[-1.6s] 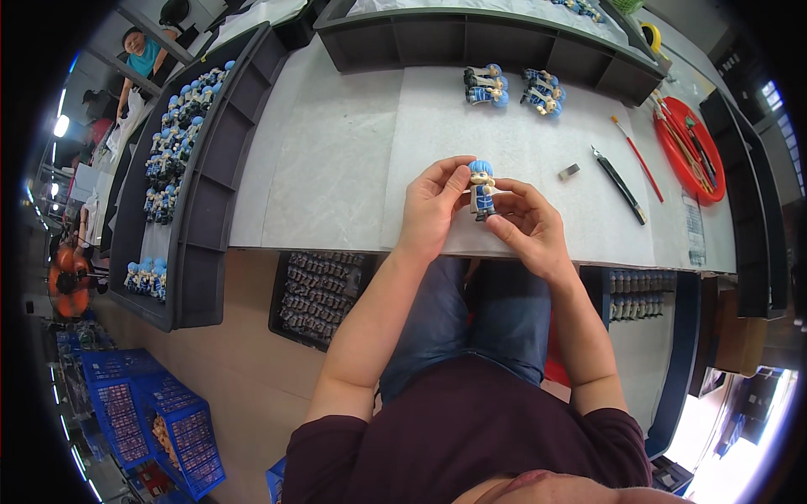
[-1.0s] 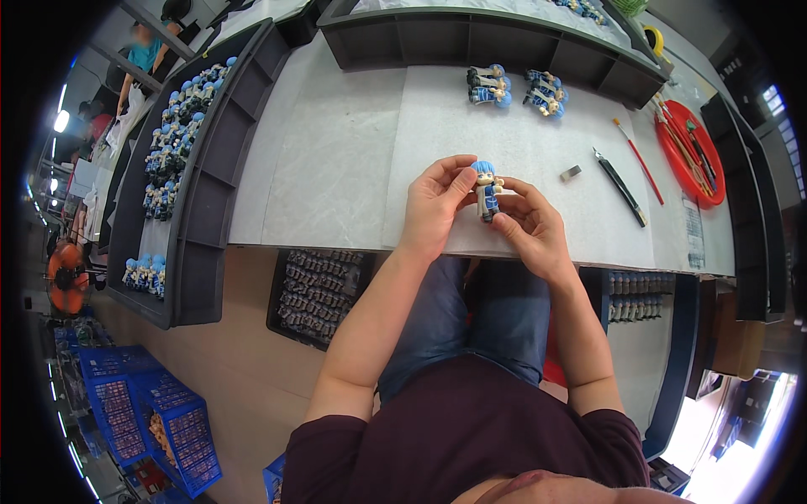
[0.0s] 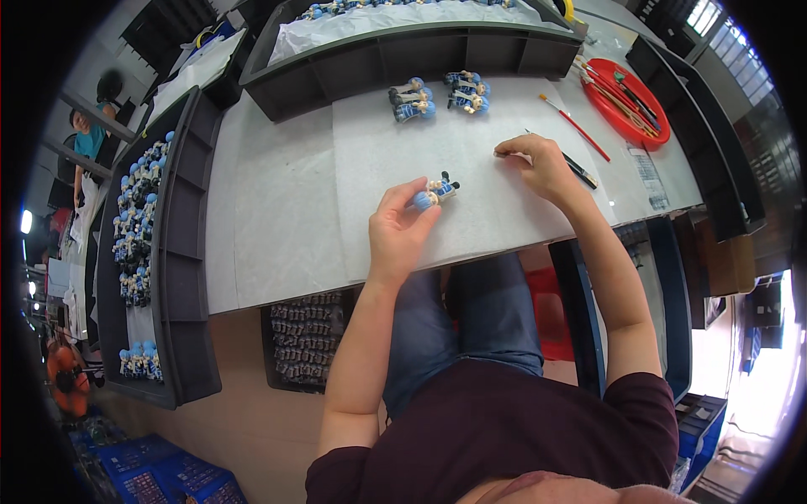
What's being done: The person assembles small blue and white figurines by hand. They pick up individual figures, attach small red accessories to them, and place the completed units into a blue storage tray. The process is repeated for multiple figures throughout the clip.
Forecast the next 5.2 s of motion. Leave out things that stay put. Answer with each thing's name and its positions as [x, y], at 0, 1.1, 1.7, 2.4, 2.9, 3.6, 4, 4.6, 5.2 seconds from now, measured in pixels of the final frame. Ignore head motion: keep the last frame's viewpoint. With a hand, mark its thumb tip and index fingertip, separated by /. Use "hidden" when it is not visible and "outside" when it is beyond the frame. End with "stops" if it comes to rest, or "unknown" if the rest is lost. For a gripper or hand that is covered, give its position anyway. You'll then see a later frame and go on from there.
blue-haired figurine: [435, 194] [432, 193] [428, 188] [418, 193] [426, 203] [429, 196] [428, 190] [665, 243] [639, 255]
small red and gray block: [502, 154] [456, 175] [483, 157] [523, 162] stops
left hand: [436, 207]/[425, 179] [434, 208]/[422, 190] [422, 201]/[416, 188] [400, 191]/[402, 173] [406, 192]/[407, 175] [411, 194]/[407, 172] [400, 197]/[397, 175] [394, 204]/[395, 186] [388, 205]/[387, 189]
right hand: [513, 158]/[500, 143] [452, 179]/[460, 167] [485, 155]/[496, 148] [438, 199]/[432, 184] [432, 226]/[436, 187] [436, 222]/[443, 177] [437, 209]/[441, 182] [661, 249]/[668, 250] [640, 259]/[644, 259]

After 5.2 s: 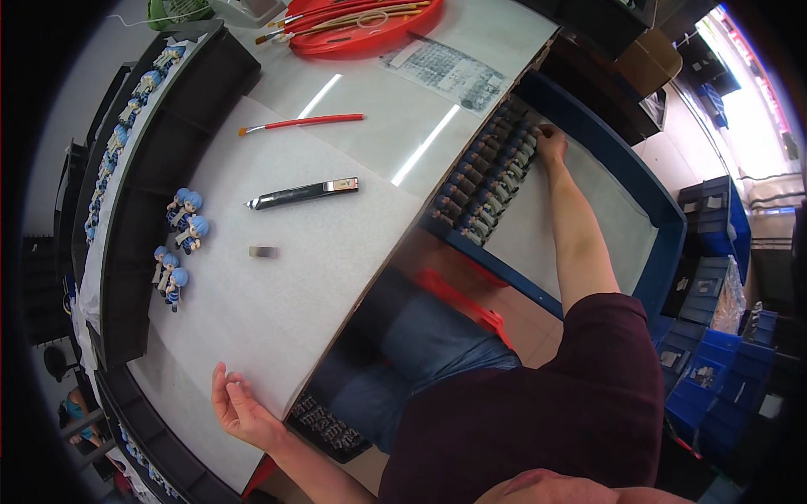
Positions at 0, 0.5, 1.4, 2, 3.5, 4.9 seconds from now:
blue-haired figurine: [175, 287] [175, 287] [175, 287] [175, 287] [189, 322] [235, 377]
left hand: [229, 385]/[219, 370] [227, 386]/[219, 372] [226, 383]/[220, 371] [227, 383]/[218, 370] [234, 360]/[216, 345] [215, 379]/[214, 354]
right hand: [537, 130]/[542, 126] [503, 202]/[496, 192] [499, 208]/[490, 205] [507, 166]/[509, 149] [193, 317]/[175, 308] [256, 377]/[236, 357]

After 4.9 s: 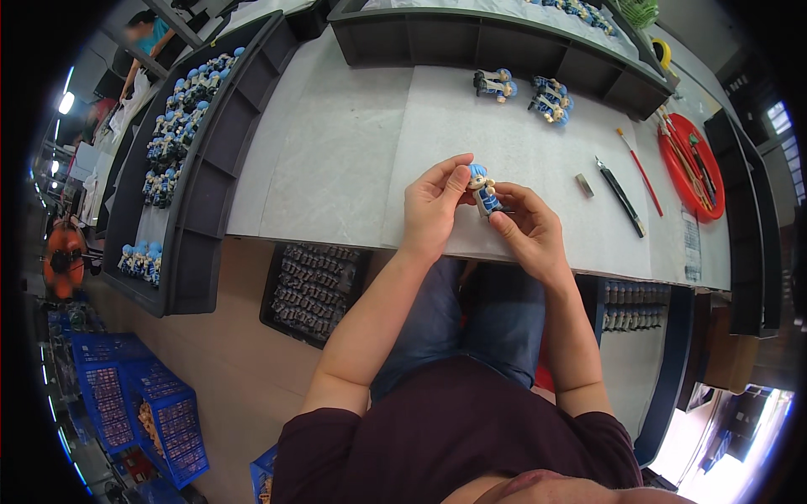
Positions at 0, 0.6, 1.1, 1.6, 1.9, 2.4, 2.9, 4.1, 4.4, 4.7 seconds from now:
blue-haired figurine: [484, 190] [490, 185] [491, 187] [491, 192] [481, 197] [487, 203] [487, 211] [486, 213] [485, 208] [488, 204]
black utility knife: [620, 197] [620, 197] [620, 197] [620, 197] [620, 197] [600, 179] [547, 215] [545, 216] [603, 178] [635, 189]
left hand: [462, 166]/[474, 159] [474, 181]/[477, 159] [481, 180]/[479, 160] [480, 177]/[481, 165] [469, 174]/[478, 165] [482, 175]/[493, 167] [487, 180]/[498, 172] [491, 184]/[500, 176] [481, 179]/[492, 172] [480, 176]/[491, 166]
right hand: [494, 213]/[494, 185] [497, 215]/[510, 173] [511, 200]/[508, 177] [517, 195]/[506, 180] [542, 194]/[546, 174] [598, 183]/[596, 166] [508, 217]/[509, 203] [502, 217]/[507, 206] [573, 163]/[573, 152] [608, 167]/[611, 154]

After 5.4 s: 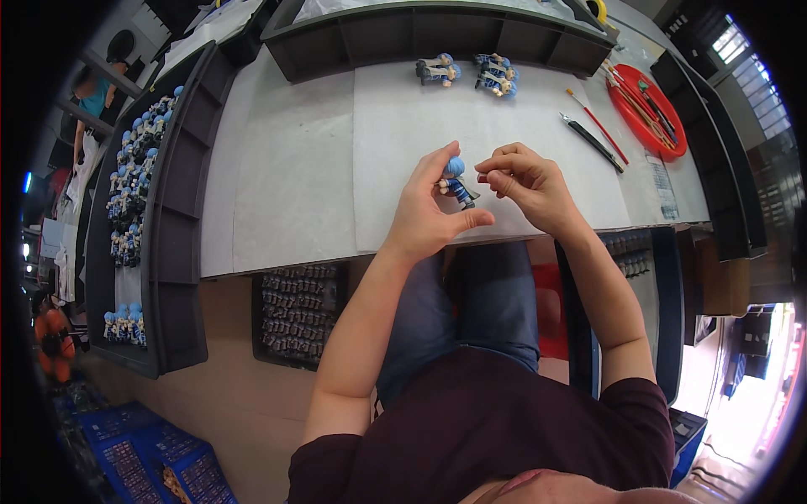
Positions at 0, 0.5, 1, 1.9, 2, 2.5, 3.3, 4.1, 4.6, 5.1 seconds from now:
small red and gray block: [484, 178] [472, 191] hidden hidden hidden hidden [504, 183] [556, 157] stops
left hand: [480, 207]/[459, 146] [480, 205]/[462, 150] [480, 199]/[463, 154] [489, 193]/[468, 154] [491, 196]/[470, 155] [485, 197]/[462, 157] [478, 205]/[461, 155] [485, 211]/[454, 153] [451, 176]/[447, 154] [438, 182]/[444, 154]
right hand: [491, 174]/[479, 165] [471, 191]/[467, 176] [473, 182]/[486, 171] [480, 177]/[501, 171] [480, 175]/[501, 169] [467, 177]/[494, 167] [506, 174]/[531, 166] [471, 189]/[480, 159] [474, 199]/[488, 162] [486, 185]/[488, 160]

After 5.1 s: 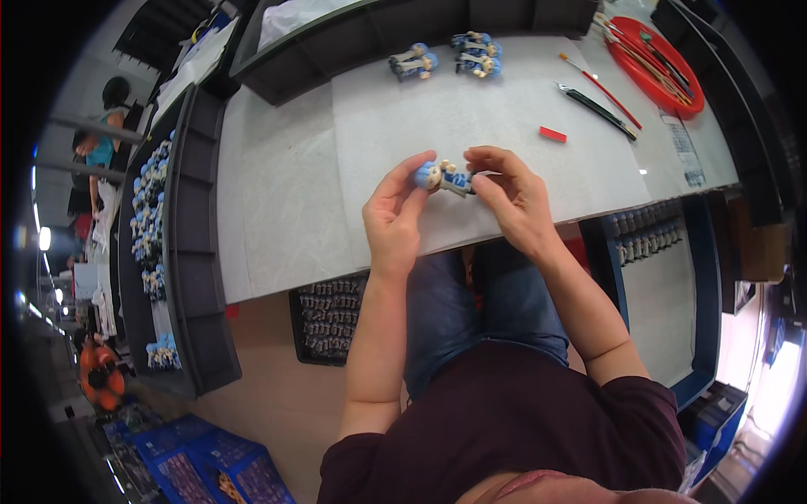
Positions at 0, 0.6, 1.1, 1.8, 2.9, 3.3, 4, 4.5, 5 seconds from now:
blue-haired figurine: [444, 179] [548, 173] [690, 241] [675, 235] hidden hidden hidden hidden hidden
blue-haired figurine: [478, 66] [478, 66] [478, 66] [478, 66] [478, 66] [478, 66] [483, 99] [462, 199] [454, 175]
pair of blue-haired figurines: [414, 62] [414, 62] [414, 62] [414, 62] [414, 62] [409, 92] [419, 105] stops
left hand: [424, 186]/[425, 156] [398, 187]/[404, 159] [407, 191]/[411, 169] [415, 201]/[417, 175] [458, 189]/[462, 171] [457, 193]/[463, 176] [438, 171]/[447, 156] [456, 187]/[454, 157] [452, 183]/[442, 155]
right hand: [476, 181]/[475, 152] [561, 187]/[560, 166] [695, 246]/[693, 241] [681, 237]/[676, 242] [438, 83]/[415, 61] [410, 106]/[384, 86] [495, 108]/[485, 89] [538, 143]/[534, 109] [563, 124]/[553, 119]

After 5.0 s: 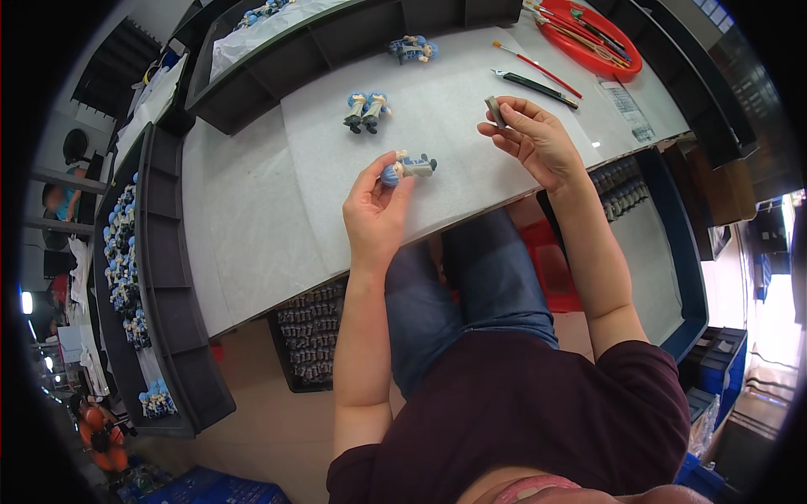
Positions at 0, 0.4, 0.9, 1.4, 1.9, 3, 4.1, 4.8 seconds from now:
small red and gray block: [496, 112] [480, 138] [436, 146] [428, 155] [426, 159] [432, 148] hidden hidden
left hand: [407, 177]/[394, 153] [426, 182]/[400, 167] [431, 184]/[406, 175] [435, 186]/[411, 178] [436, 184]/[410, 184] stops
right hand: [504, 104]/[494, 102] [482, 140]/[477, 126] [437, 143]/[435, 124] [428, 149]/[435, 134] [430, 147]/[444, 139] [434, 140]/[448, 133] [437, 146]/[454, 144] [442, 146]/[458, 142]

